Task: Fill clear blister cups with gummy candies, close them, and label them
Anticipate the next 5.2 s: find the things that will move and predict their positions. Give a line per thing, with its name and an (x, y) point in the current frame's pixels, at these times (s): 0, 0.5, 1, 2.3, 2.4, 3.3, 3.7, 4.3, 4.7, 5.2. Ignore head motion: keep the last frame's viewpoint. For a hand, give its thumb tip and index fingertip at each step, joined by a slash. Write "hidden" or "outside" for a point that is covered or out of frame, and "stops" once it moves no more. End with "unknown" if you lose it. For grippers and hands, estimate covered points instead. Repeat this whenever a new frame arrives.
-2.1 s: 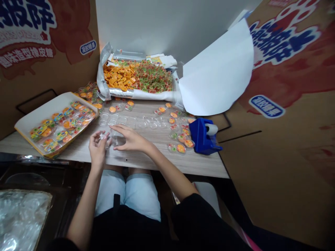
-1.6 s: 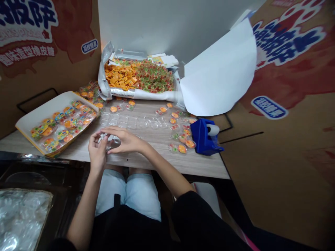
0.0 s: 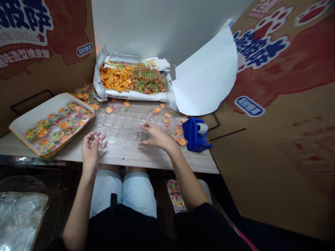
clear blister cup stack: (139, 137) (127, 147) (131, 148) (146, 139) (143, 139) (146, 141) stops
clear blister cup: (102, 143) (119, 145) (124, 146) (122, 139) (122, 138) (123, 140) stops
orange pizza gummy: hidden hidden hidden hidden hidden hidden hidden hidden (106, 100) (109, 122)
orange pizza gummy: hidden hidden hidden hidden hidden hidden hidden hidden (109, 98) (111, 123)
orange pizza gummy: hidden hidden hidden hidden hidden hidden hidden hidden (112, 98) (112, 121)
orange pizza gummy: hidden hidden hidden hidden hidden hidden hidden hidden (113, 95) (112, 119)
orange pizza gummy: hidden hidden hidden hidden hidden hidden hidden hidden (113, 93) (113, 117)
orange pizza gummy: hidden hidden hidden hidden hidden hidden hidden hidden (105, 108) (101, 128)
left hand: (98, 136)/(95, 134) (126, 140)/(121, 136) (134, 143)/(130, 138) (130, 147)/(135, 138) (130, 145)/(132, 136) (95, 144)/(92, 135) (95, 146)/(91, 138) (96, 141)/(95, 136) (106, 118)/(102, 111) (100, 129)/(98, 130)
right hand: (139, 144)/(137, 127) (122, 163)/(115, 135) (136, 163)/(130, 134) (142, 147)/(141, 126) (139, 147)/(136, 128) (128, 85)/(125, 80) (115, 92)/(116, 85) (115, 70)/(118, 69) (107, 100)/(108, 98) (106, 126)/(107, 123)

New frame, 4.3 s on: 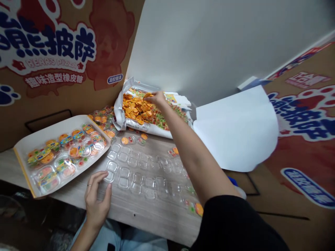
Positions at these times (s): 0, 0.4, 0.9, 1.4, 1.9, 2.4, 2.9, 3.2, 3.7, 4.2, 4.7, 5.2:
orange pizza gummy: hidden (132, 136) (130, 164) (114, 152) stops
orange pizza gummy: hidden (138, 137) (133, 168) (120, 155) (126, 155) (124, 158) stops
orange pizza gummy: hidden (139, 134) (133, 162) (120, 150) (131, 156) (138, 160) (131, 161) (131, 161) (131, 161) (131, 161) (131, 160) (135, 161)
orange pizza gummy: hidden (141, 132) (135, 160) (121, 148) (132, 152) (138, 154) (139, 154) (144, 155) (145, 166) stops
orange pizza gummy: hidden (141, 129) (134, 156) (121, 146) (132, 149) (138, 151) (140, 151) (145, 152) (156, 155) (159, 165) stops
orange pizza gummy: hidden (129, 143) (119, 168) (106, 171) stops
orange pizza gummy: hidden hidden (123, 167) (109, 171) stops
left hand: (108, 182)/(108, 175) (129, 159)/(125, 148) (118, 171)/(114, 169) (107, 174)/(104, 173) stops
right hand: (142, 99)/(145, 98) (133, 137)/(134, 133) (127, 168)/(127, 162) (115, 155)/(115, 152) (128, 157)/(126, 155) (135, 160)/(132, 157) (137, 161)/(133, 158) (141, 163)/(140, 159) (156, 161)/(151, 162) (164, 164)/(159, 162) (133, 168)/(132, 156) (135, 165)/(135, 159)

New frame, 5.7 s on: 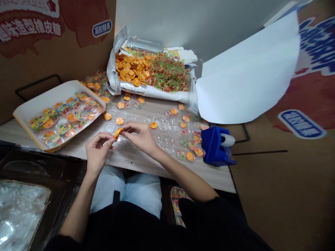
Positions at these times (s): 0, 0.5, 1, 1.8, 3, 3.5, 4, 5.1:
orange pizza gummy: (117, 133) (113, 137) (108, 134) (108, 131) stops
orange pizza gummy: (120, 131) (119, 135) (120, 140) (122, 136) stops
orange pizza gummy: hidden hidden hidden hidden hidden (147, 106) (146, 131) (137, 141)
orange pizza gummy: hidden hidden hidden hidden hidden (150, 104) hidden (145, 140)
orange pizza gummy: hidden hidden hidden hidden hidden (154, 102) hidden (163, 141)
orange pizza gummy: hidden hidden hidden hidden hidden (158, 104) hidden (166, 143)
orange pizza gummy: hidden hidden hidden hidden hidden (161, 100) hidden (169, 140)
orange pizza gummy: hidden hidden hidden hidden hidden (166, 94) hidden (177, 137)
left hand: (116, 137)/(112, 138) (110, 135)/(109, 137) (106, 137)/(107, 136) (101, 137)/(102, 134) (101, 137)/(102, 132) (146, 116)/(140, 108) (147, 134)/(144, 133) (147, 143)/(146, 141)
right hand: (118, 132)/(115, 133) (123, 135)/(123, 138) (124, 140)/(123, 142) (139, 86)/(135, 80) (130, 67)/(130, 63) (152, 100)/(155, 98) unknown

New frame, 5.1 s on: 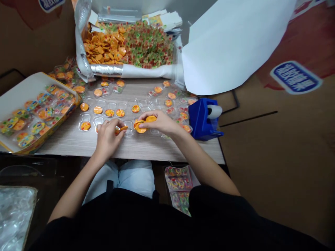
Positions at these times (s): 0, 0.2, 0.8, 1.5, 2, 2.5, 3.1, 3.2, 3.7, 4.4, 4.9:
orange pizza gummy: (141, 128) (145, 127) (150, 131) (160, 130) (159, 130) (161, 132) (158, 133) (157, 132) (154, 135) stops
orange pizza gummy: (144, 123) (148, 123) (152, 127) (160, 126) (163, 126) (165, 126) (174, 125) (173, 124) (147, 105) (147, 107) (145, 109)
orange pizza gummy: (151, 119) (157, 119) (160, 123) (168, 125) (169, 126) (170, 127) (187, 121) (186, 119) (154, 98) (159, 102) (154, 108)
left hand: (124, 130)/(124, 129) (129, 134)/(127, 134) (141, 129)/(140, 128) (142, 131)/(140, 132) (148, 129)/(148, 127) (155, 130)/(155, 127) (157, 134)/(155, 135) (159, 139)/(155, 138) (153, 125)/(152, 122) (150, 107)/(147, 106) (133, 99)/(132, 97)
right hand: (136, 128)/(138, 123) (142, 126)/(144, 123) (147, 131)/(144, 127) (158, 130)/(154, 126) (162, 128)/(154, 127) (161, 131)/(156, 126) (173, 123)/(175, 118) (172, 122)/(174, 116) (148, 103)/(147, 99) (156, 101)/(152, 98) (161, 103)/(158, 102)

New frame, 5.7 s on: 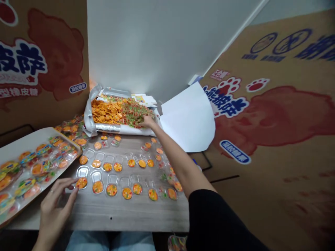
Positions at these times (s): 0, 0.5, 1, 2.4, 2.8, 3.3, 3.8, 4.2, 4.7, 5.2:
handful of small red and green gummies: (141, 120) (141, 123) hidden (123, 159) (123, 158) (126, 153) (134, 152) (135, 148) (141, 148) (143, 149)
left hand: (78, 187)/(78, 181) (83, 183)/(84, 177) (101, 157)/(102, 154) (112, 166)/(110, 163) (112, 160)/(112, 158) (113, 158)/(114, 159) (119, 158)/(123, 156) (126, 156)/(128, 154) (130, 154)/(130, 151) (130, 152)/(129, 152)

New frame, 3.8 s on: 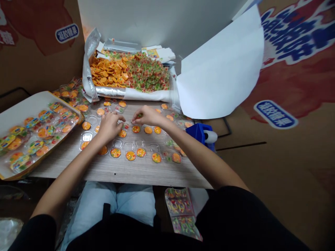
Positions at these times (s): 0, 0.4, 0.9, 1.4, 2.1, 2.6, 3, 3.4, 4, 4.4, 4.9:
handful of small red and green gummies: (137, 117) (139, 113) (145, 113) (148, 114) (151, 115) (157, 112) (161, 111) (162, 117) (164, 128) (161, 142) (164, 142)
left hand: (122, 124)/(125, 122) (129, 122)/(131, 120) (133, 120)/(134, 117) (133, 117)/(133, 118) (143, 117)/(142, 116) (146, 121)/(146, 118) (160, 130)/(156, 126) (155, 122)/(155, 120) (152, 119)/(152, 117) (152, 151)/(152, 149) (154, 150)/(154, 148)
right hand: (134, 123)/(132, 123) (137, 119)/(134, 118) (143, 118)/(139, 117) unknown

